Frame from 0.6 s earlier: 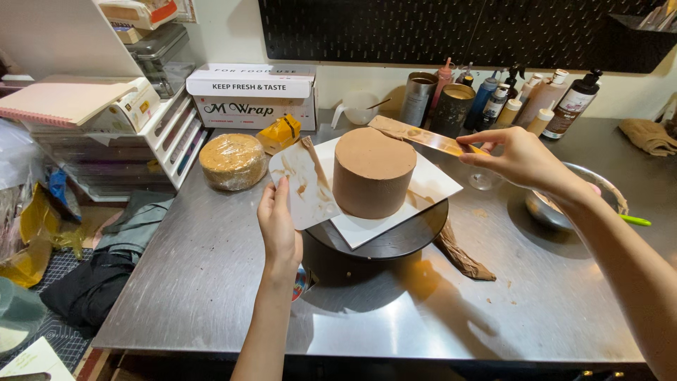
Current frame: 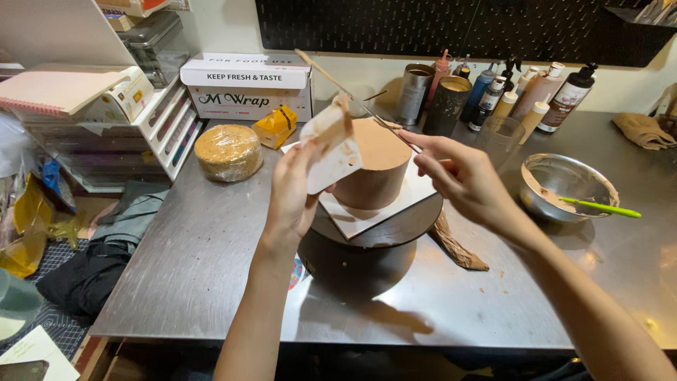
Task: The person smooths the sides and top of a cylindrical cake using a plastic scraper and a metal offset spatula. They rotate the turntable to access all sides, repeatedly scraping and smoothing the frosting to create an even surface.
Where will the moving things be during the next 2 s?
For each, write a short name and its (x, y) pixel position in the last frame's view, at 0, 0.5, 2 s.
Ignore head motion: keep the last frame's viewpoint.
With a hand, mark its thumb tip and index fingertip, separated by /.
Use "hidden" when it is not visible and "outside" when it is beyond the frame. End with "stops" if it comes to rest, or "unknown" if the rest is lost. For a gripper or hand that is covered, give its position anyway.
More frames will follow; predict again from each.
white plastic scraper: (331, 146) (301, 148) (291, 148)
metal offset spatula with pink handle: (386, 125) (447, 180) (470, 74)
left hand: (308, 144)/(320, 145) (282, 148)/(298, 148) (268, 148)/(282, 149)
right hand: (415, 163)/(403, 132) (479, 214)/(461, 191) (483, 88)/(469, 73)

